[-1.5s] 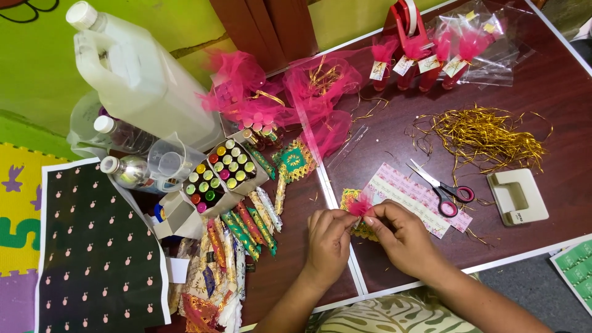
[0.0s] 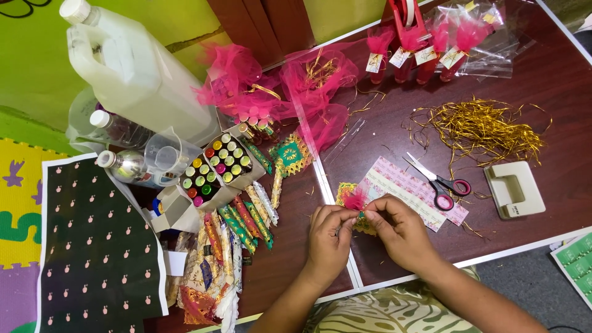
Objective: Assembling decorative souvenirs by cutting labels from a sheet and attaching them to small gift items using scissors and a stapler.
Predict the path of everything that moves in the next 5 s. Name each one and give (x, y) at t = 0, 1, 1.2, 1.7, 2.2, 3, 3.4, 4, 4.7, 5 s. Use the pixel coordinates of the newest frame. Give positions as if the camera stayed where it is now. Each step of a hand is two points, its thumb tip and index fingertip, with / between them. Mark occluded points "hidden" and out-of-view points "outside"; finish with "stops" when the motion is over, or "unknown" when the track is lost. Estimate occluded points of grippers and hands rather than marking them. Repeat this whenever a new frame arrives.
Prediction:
right hand: (368, 215)/(366, 213) (362, 223)/(353, 213) (366, 223)/(356, 212) (362, 223)/(359, 216) (359, 221)/(358, 216) (360, 219)/(360, 216) (360, 222)/(361, 215) (358, 217)/(358, 215) (358, 217)/(359, 219) (356, 219)/(359, 222)

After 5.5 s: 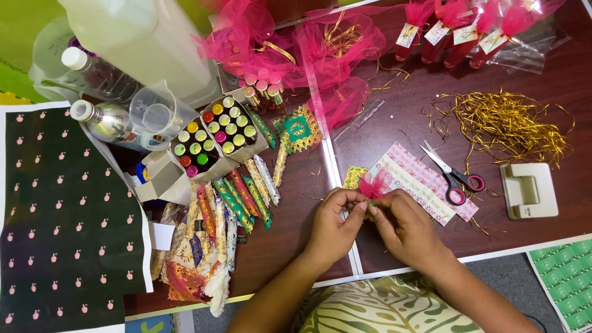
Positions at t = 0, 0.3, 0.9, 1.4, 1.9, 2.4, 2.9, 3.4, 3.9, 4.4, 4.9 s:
right hand: (370, 209)/(372, 205) (373, 203)/(371, 201) (377, 197)/(376, 198) (374, 202)/(373, 202) (378, 200)/(376, 205) (375, 201)/(378, 203) stops

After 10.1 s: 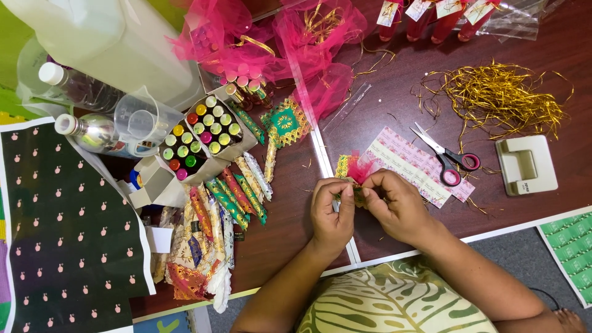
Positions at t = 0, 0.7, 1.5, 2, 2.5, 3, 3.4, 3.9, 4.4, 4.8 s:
left hand: (347, 187)/(349, 186) (347, 186)/(348, 185) (342, 186)/(343, 187) (340, 186)/(342, 189) (337, 186)/(341, 183) (344, 191)/(344, 186) (353, 191)/(348, 186) (355, 190)/(350, 192) (359, 192)/(352, 190) (369, 201)/(349, 187)

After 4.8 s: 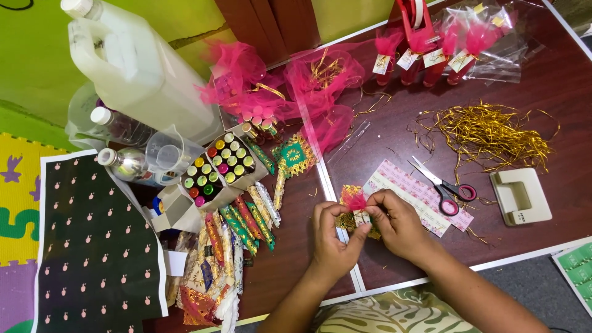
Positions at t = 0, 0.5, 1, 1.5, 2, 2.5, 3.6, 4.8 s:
left hand: (365, 225)/(347, 212) (352, 215)/(351, 219) (351, 214)/(349, 223) (352, 214)/(351, 219) (344, 214)/(349, 218) (351, 214)/(351, 217) (349, 218)/(351, 223) (323, 211)/(327, 208)
right hand: (369, 210)/(369, 207) (369, 209)/(371, 210) (369, 206)/(370, 212) (373, 205)/(372, 209) (380, 201)/(371, 201) (372, 209)/(369, 204) (370, 216)/(370, 220) (445, 201)/(441, 189)

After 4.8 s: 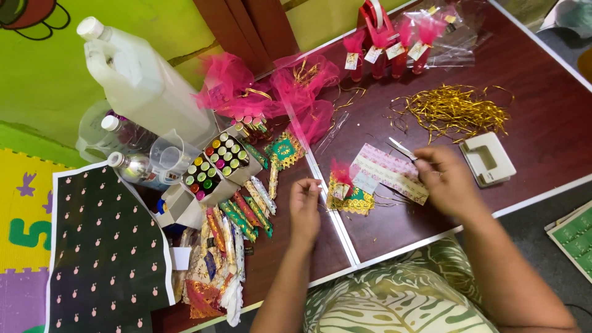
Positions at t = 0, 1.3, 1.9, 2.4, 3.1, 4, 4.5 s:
scissors with black and pink handles: (418, 160) (434, 155) (386, 228) (374, 222) (377, 225) stops
left hand: (312, 184)/(316, 183) (350, 195)/(342, 182) (348, 196)/(341, 188) (336, 198)/(340, 180) (341, 198)/(342, 178) (348, 197)/(342, 179) (347, 196)/(342, 178)
right hand: (420, 164)/(415, 155) (440, 169)/(444, 160) (400, 247)/(395, 232) (388, 243)/(380, 225) (391, 244)/(382, 227) (394, 249)/(382, 236) (390, 251)/(381, 234)

